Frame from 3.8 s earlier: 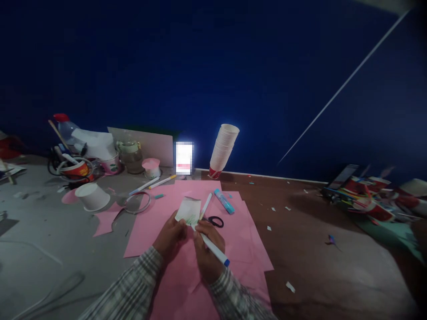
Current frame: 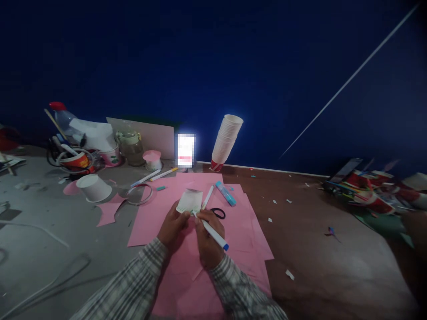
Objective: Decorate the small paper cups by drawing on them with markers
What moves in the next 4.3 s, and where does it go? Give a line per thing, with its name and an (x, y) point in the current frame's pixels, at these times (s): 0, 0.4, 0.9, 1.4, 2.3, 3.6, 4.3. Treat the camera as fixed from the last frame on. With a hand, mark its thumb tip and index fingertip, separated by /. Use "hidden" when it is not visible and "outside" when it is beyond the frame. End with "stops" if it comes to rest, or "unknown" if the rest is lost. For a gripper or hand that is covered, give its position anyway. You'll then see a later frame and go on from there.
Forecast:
white marker with blue end: (212, 232) (213, 234) (220, 227) (219, 226) (218, 226) stops
right hand: (199, 218)/(195, 218) (199, 219)/(195, 220) (207, 214)/(202, 214) stops

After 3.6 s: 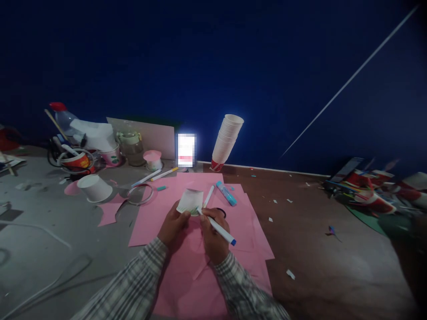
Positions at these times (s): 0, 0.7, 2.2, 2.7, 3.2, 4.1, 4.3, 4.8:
white marker with blue end: (218, 228) (217, 227) (218, 227) (219, 227) (218, 227) (218, 227) (218, 227) (225, 223)
right hand: (205, 215)/(201, 214) (204, 215)/(200, 215) (205, 215)/(201, 214) (206, 214)/(202, 214) (205, 215)/(201, 214) (204, 215)/(200, 214) (203, 216)/(200, 215) (217, 209)/(214, 201)

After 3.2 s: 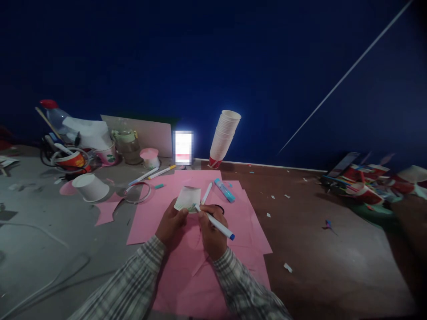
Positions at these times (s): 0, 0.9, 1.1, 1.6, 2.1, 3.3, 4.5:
white marker with blue end: (216, 223) (216, 223) (216, 224) (223, 220) (218, 218) (212, 232) (211, 228)
right hand: (203, 211)/(199, 211) (202, 211)/(198, 211) (201, 213)/(198, 212) (215, 206)/(211, 198) (207, 211)/(210, 196) (202, 219)/(196, 215) (200, 217)/(195, 214)

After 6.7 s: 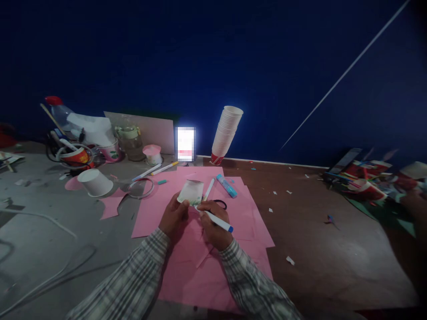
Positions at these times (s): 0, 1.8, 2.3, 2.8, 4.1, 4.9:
small white paper cup with drawings: (191, 193) (201, 204) (203, 205) (191, 195) stops
white marker with blue end: (214, 219) hidden (224, 206) (238, 212) (216, 226) (216, 226)
left hand: (191, 198)/(189, 195) (204, 216)/(196, 197) (188, 199)/(202, 212) (185, 194)/(189, 203) (187, 197)/(188, 201) (189, 197)/(188, 199)

